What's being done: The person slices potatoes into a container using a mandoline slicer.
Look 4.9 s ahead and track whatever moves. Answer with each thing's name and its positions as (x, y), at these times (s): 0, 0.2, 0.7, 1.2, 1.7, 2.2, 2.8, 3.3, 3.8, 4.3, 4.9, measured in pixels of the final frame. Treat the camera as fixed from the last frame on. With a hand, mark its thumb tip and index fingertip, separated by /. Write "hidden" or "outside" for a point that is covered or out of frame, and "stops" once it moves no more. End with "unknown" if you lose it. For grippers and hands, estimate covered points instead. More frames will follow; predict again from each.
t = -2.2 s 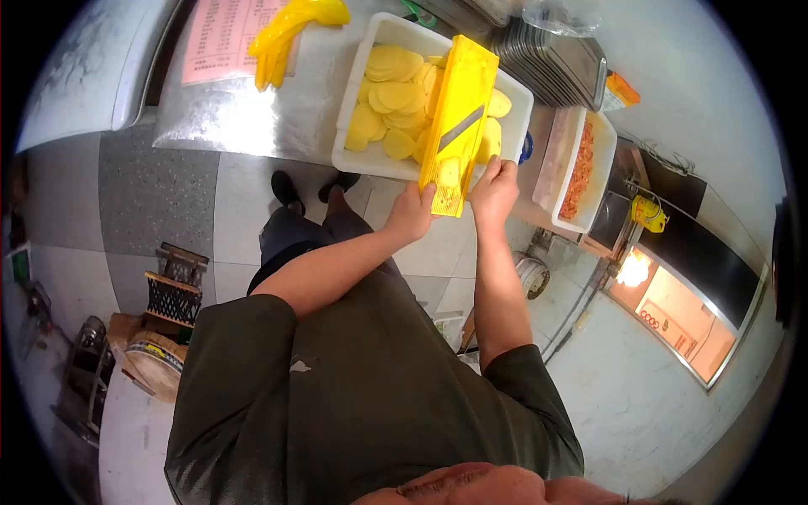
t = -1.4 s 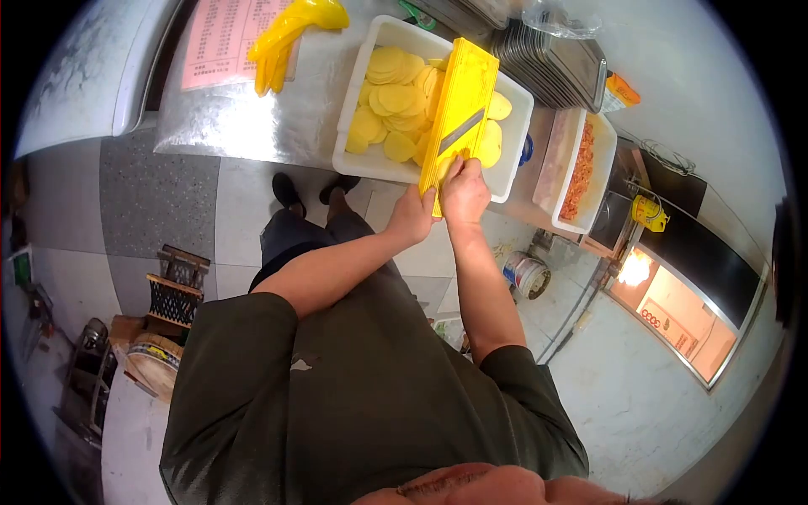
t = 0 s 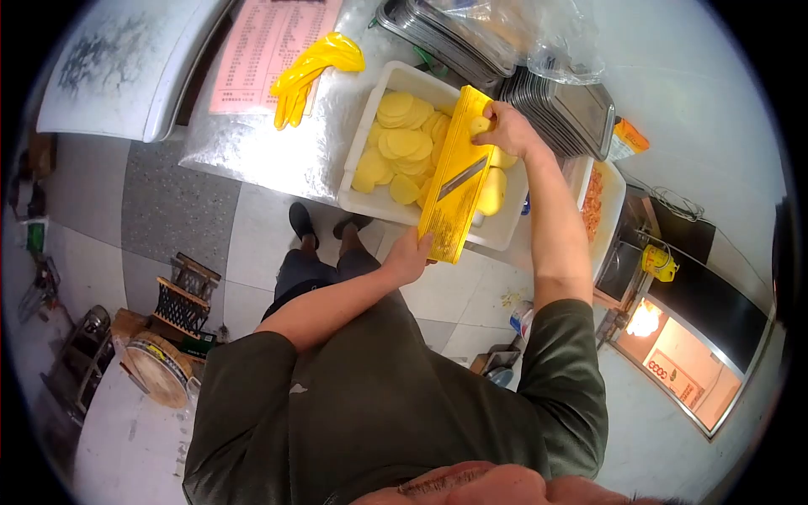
small peeled potato end piece: (481, 128) (481, 127) (514, 266) (478, 345) hidden hidden hidden hidden hidden hidden hidden
large peeled potato: (492, 191) (492, 191) (492, 191) (492, 191) (492, 191) (492, 191) (487, 181) (520, 202) (507, 215) (465, 226) (463, 220)
left hand: (429, 233)/(426, 241) (429, 233)/(427, 238) (427, 229)/(430, 239) (364, 218)/(364, 225) (379, 239)/(373, 246) (426, 233)/(426, 235) (427, 226)/(427, 229) (427, 229)/(428, 229) (439, 231)/(439, 231) (437, 231)/(437, 236) (437, 234)/(431, 234)
right hand: (478, 140)/(488, 115) (477, 141)/(488, 118) (528, 273)/(522, 268) (492, 350)/(487, 348) (528, 337)/(526, 332) (518, 264)/(530, 255) (473, 191)/(505, 173) (540, 205)/(527, 189) (519, 216)/(525, 201) (461, 239)/(497, 217) (451, 229)/(490, 207)

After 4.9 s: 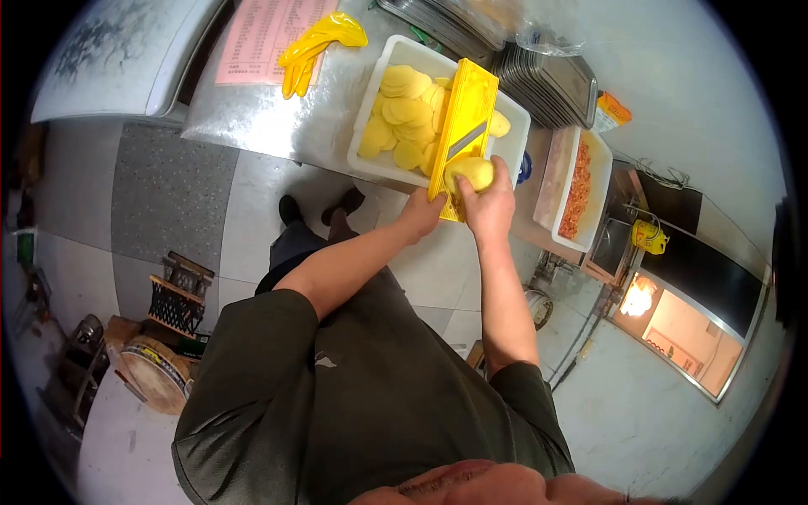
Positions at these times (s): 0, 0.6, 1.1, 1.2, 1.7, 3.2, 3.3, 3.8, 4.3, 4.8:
large peeled potato: (470, 174) (472, 177) (473, 175) (473, 174) (490, 102) (493, 101) (483, 141) (491, 92) (482, 136) (468, 189)
left hand: (443, 194)/(435, 198) (443, 195)/(441, 197) (445, 198)/(444, 198) (445, 197)/(444, 196) (446, 197)/(444, 199) (446, 202)/(446, 196) (447, 199)/(446, 192) (446, 200)/(447, 198) (448, 202)/(450, 196) (448, 198)/(452, 192)
right hand: (461, 179)/(495, 158) (463, 182)/(499, 163) (464, 177)/(499, 159) (465, 177)/(500, 159) (482, 99)/(512, 87) (487, 100)/(514, 87) (477, 142)/(506, 127) (486, 89)/(511, 80) (476, 134)/(502, 120) (461, 192)/(489, 176)

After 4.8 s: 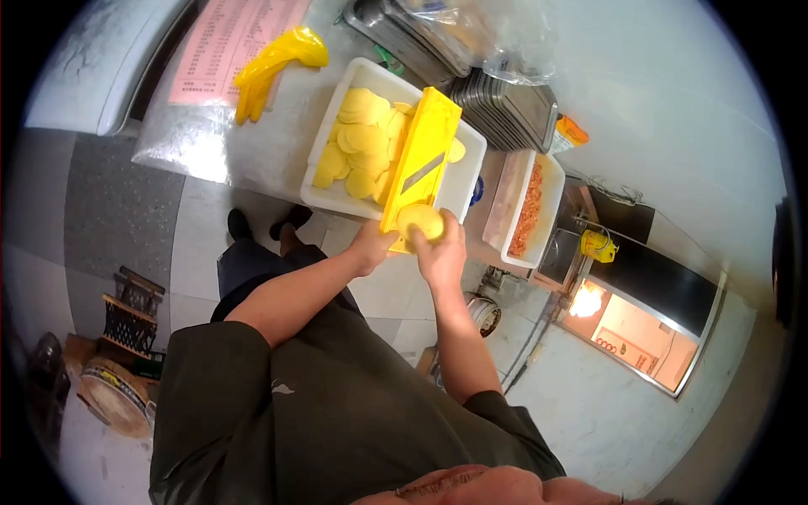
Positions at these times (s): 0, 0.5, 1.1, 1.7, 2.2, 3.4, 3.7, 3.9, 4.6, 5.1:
large peeled potato: (420, 222) (443, 145) (446, 127) (446, 128) (424, 199) (416, 221) (440, 148) (448, 132) (444, 139) (446, 130)
right hand: (415, 228)/(443, 212) (437, 147)/(460, 134) (440, 126)/(463, 116) (439, 125)/(463, 116) (422, 200)/(445, 186) (416, 222)/(438, 206) (437, 147)/(456, 135) (443, 128)/(463, 118) (441, 136)/(459, 126) (443, 124)/(459, 118)

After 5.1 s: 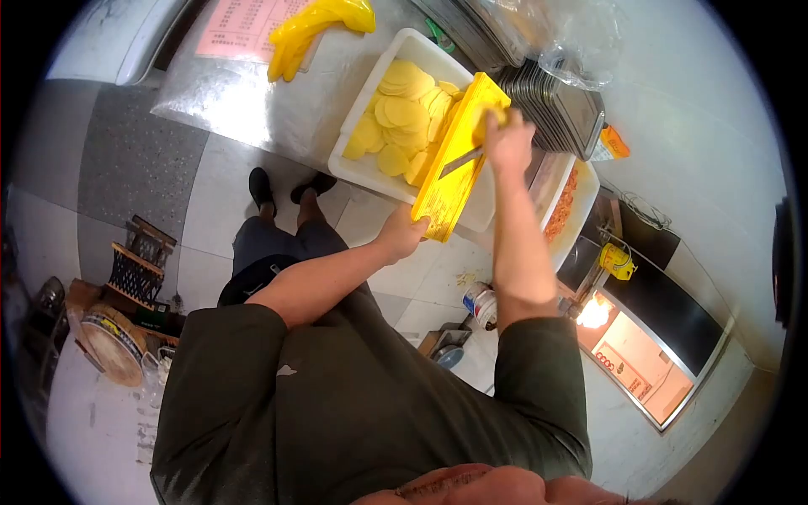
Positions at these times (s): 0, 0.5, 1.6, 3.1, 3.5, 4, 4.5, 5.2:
large peeled potato: (492, 119) (454, 196) (452, 206) (498, 110) (451, 207) (492, 127) stops
right hand: (491, 112)/(508, 109) (460, 193)/(473, 185) (460, 205)/(478, 200) (501, 98)/(518, 105) (450, 202)/(472, 200) (488, 124)/(508, 127) (488, 119)/(507, 122) (489, 123)/(502, 128)

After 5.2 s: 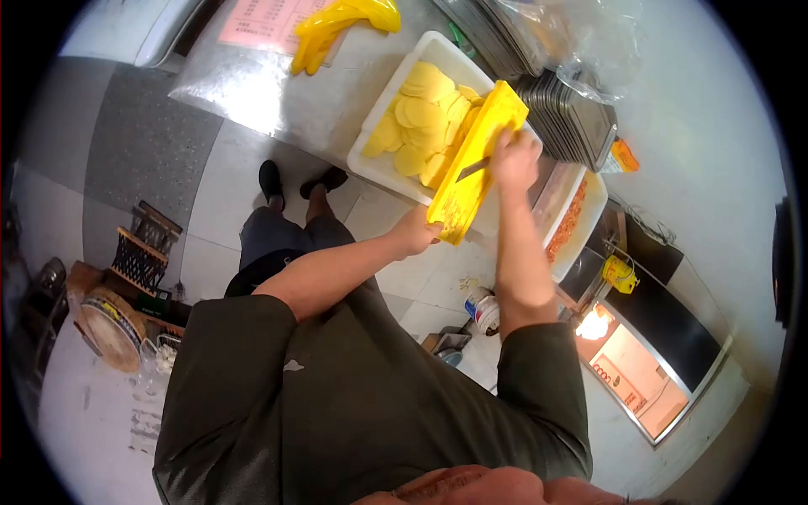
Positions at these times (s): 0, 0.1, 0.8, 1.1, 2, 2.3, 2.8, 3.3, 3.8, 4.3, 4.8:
large peeled potato: (505, 135) (513, 115) (510, 126) (477, 188) (465, 209) (511, 118) (468, 202) (466, 210) (465, 206) (514, 120) (482, 177)
right hand: (507, 130)/(519, 136) (517, 106)/(528, 114) (508, 119)/(523, 123) (482, 182)/(493, 185) (476, 202)/(477, 209) (521, 108)/(523, 119) (475, 196)/(478, 199) (479, 206)/(485, 208) (475, 198)/(482, 206) (521, 109)/(528, 117) (486, 170)/(496, 176)

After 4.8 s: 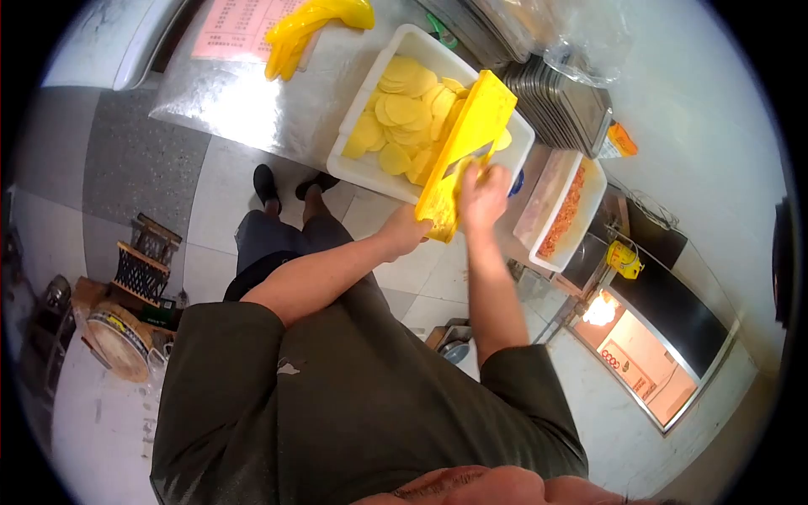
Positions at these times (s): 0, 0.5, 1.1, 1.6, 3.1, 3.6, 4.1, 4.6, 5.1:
large peeled potato: (468, 172) (463, 193) (497, 107) (454, 197) (462, 190) (466, 179) (458, 202) (459, 198) (488, 139)
right hand: (472, 164)/(484, 170) (470, 184)/(475, 189) (504, 96)/(508, 103) (477, 196)/(485, 193) (466, 180)/(482, 191) (468, 170)/(485, 181) (460, 195)/(475, 204) (461, 190)/(477, 202) (486, 131)/(502, 144)

